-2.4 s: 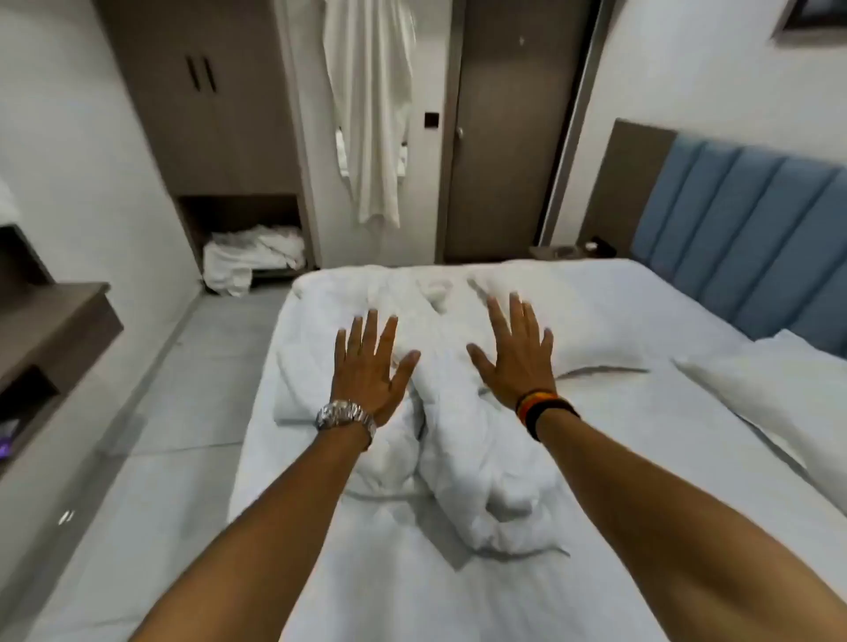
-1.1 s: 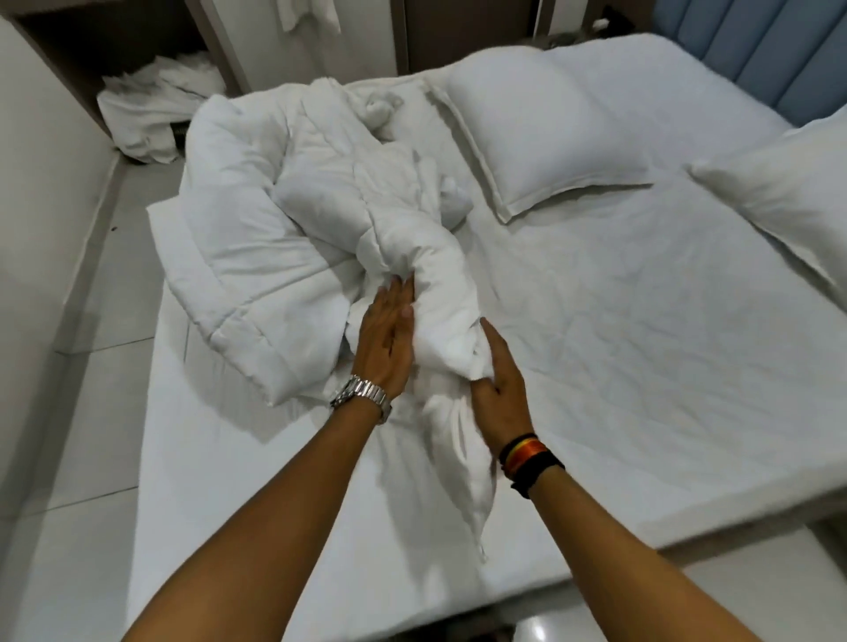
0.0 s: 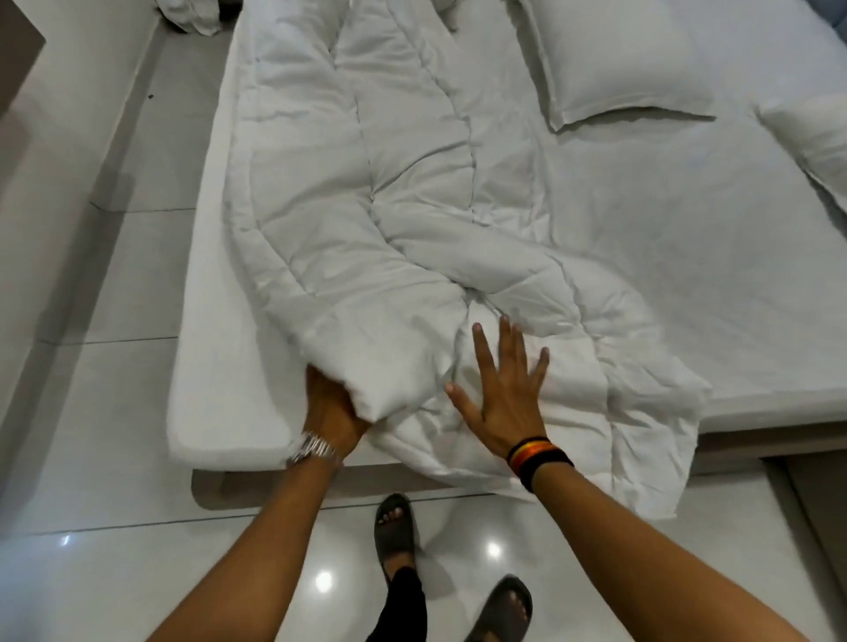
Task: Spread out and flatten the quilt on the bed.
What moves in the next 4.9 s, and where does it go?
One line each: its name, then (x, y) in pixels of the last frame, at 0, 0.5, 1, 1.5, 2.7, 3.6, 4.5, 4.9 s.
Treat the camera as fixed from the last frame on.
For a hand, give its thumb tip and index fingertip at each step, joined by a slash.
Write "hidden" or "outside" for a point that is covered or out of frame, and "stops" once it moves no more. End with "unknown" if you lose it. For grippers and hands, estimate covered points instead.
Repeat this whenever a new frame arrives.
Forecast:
white quilt: (423, 238) (391, 256) (396, 263) (384, 248) (436, 228) (361, 230) (353, 150) (315, 129)
left hand: (368, 351)/(337, 331) (318, 361)/(306, 357) (265, 396)/(238, 417) (236, 309)/(192, 323) (415, 362)/(384, 335) (190, 275)/(177, 296) (257, 88)/(247, 122) (217, 11)/(209, 54)
right hand: (449, 383)/(478, 327) (375, 354)/(397, 301) (418, 389)/(435, 346) (424, 342)/(442, 304) (514, 363)/(553, 340) (258, 347)/(303, 330) (253, 147)/(293, 154) (248, 101)/(288, 110)

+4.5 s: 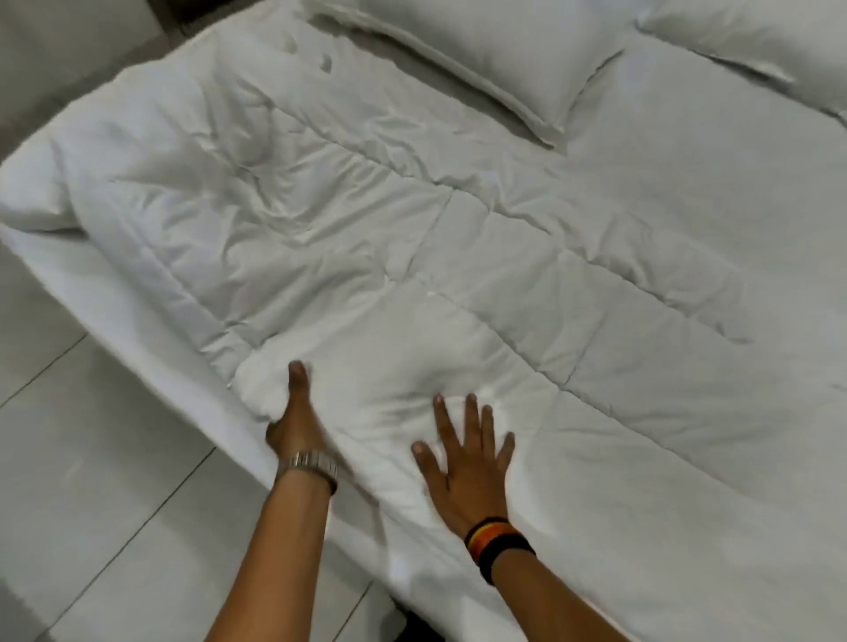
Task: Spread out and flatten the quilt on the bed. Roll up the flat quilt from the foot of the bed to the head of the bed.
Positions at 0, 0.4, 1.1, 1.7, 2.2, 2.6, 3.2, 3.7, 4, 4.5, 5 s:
white quilt: (490, 331) (480, 356) (330, 214) (208, 203) (174, 159) (96, 82) (172, 68) (177, 43) (138, 31) (162, 79) (137, 63)
left hand: (312, 366)/(295, 408) (198, 328)/(167, 380) (109, 102)/(122, 132) outside (76, 99)/(107, 115) outside (178, 13)/outside outside outside (171, 15)/outside (33, 85)/(80, 112)
right hand: (424, 444)/(446, 399) (363, 399)/(401, 359) (199, 186)/(265, 182) (41, 103)/(145, 120) (80, 133)/(142, 145) outside/(69, 136) (129, 18)/(180, 61) (149, 9)/(182, 46) outside/(108, 54) (15, 145)/outside outside

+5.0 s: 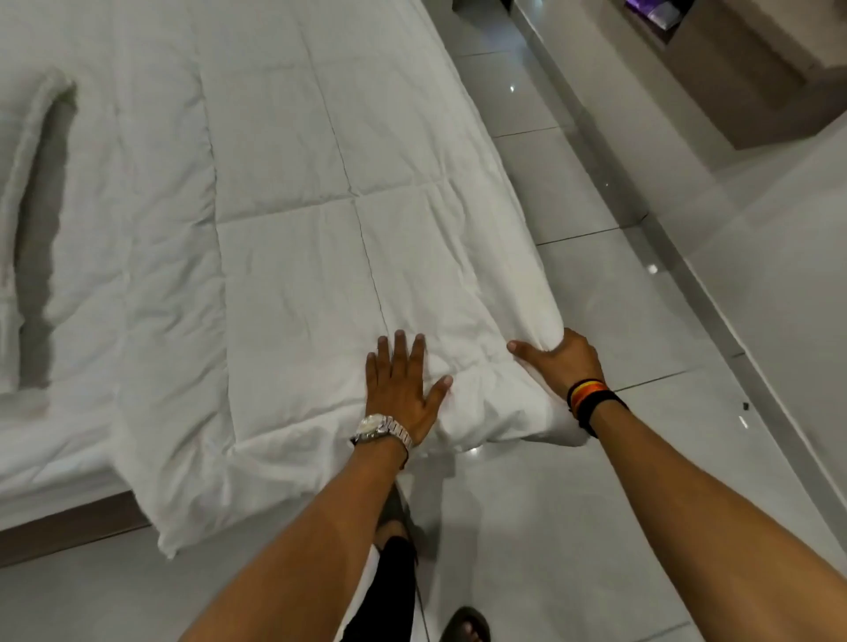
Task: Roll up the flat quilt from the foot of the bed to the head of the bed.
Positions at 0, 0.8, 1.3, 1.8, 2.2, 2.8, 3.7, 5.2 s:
white quilt: (318, 212) (312, 220) (281, 239) (313, 327) (302, 273) outside (249, 106) (224, 96)
left hand: (446, 379)/(417, 336) (216, 417)/(159, 439) (120, 514)/(103, 533) (218, 472)/(251, 448) (151, 541)/(192, 503) outside (105, 234)/(92, 296) (102, 236)/(33, 278)
right hand: (509, 345)/(540, 343) (469, 388)/(464, 412) (445, 395)/(435, 416) (458, 385)/(438, 390) (470, 436)/(461, 441) outside/(412, 42) (387, 191)/(426, 224) (398, 156)/(448, 208)

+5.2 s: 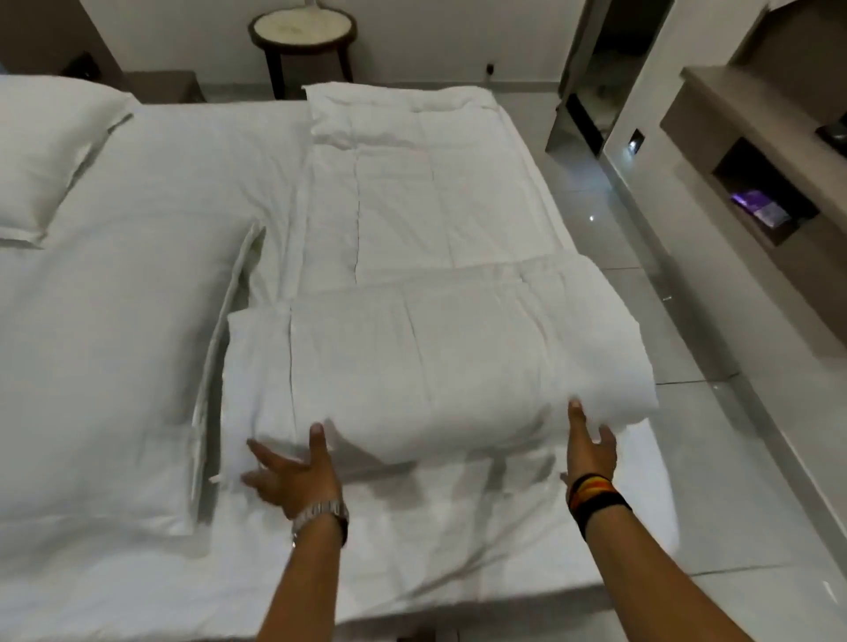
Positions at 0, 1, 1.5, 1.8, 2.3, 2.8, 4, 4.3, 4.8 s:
white quilt: (430, 318) (440, 469) (453, 441) (428, 323) (421, 318) (446, 429) (420, 309) (417, 284) (423, 281)
left hand: (316, 424)/(252, 447) (266, 611)/outside (193, 478)/(193, 449) (301, 411)/(273, 440) (310, 374)/(309, 426) (302, 507)/(297, 548) (326, 340)/(316, 391) (337, 289)/(303, 348) (394, 270)/(365, 251)
right hand: (574, 395)/(596, 423) (590, 560)/(603, 582) (665, 429)/(654, 434) (547, 376)/(561, 421) (515, 344)/(535, 389) (551, 467)/(571, 487) (518, 299)/(532, 366) (504, 286)/(547, 348) (457, 277)/(469, 241)

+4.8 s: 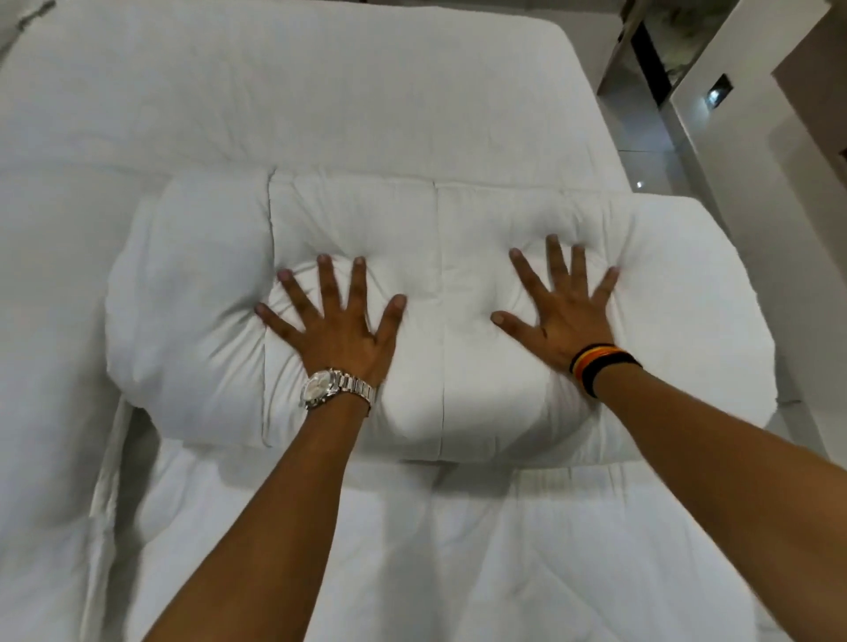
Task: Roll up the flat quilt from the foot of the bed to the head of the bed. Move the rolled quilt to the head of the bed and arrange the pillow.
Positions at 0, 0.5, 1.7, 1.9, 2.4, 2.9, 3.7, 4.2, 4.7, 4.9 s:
white quilt: (443, 318) (553, 326) (639, 591) hidden hidden hidden outside outside stops
white pillow: (53, 384) (53, 384) (53, 384) (53, 384) (53, 384) (53, 384) (53, 384) (40, 404) outside outside
left hand: (401, 301)/(358, 262) (417, 374)/(340, 379) (338, 347)/(220, 356) (157, 326)/(33, 288) unknown
right hand: (496, 316)/(518, 254) (498, 251)/(506, 188) (503, 253)/(489, 217) (451, 288)/(470, 245) outside unknown

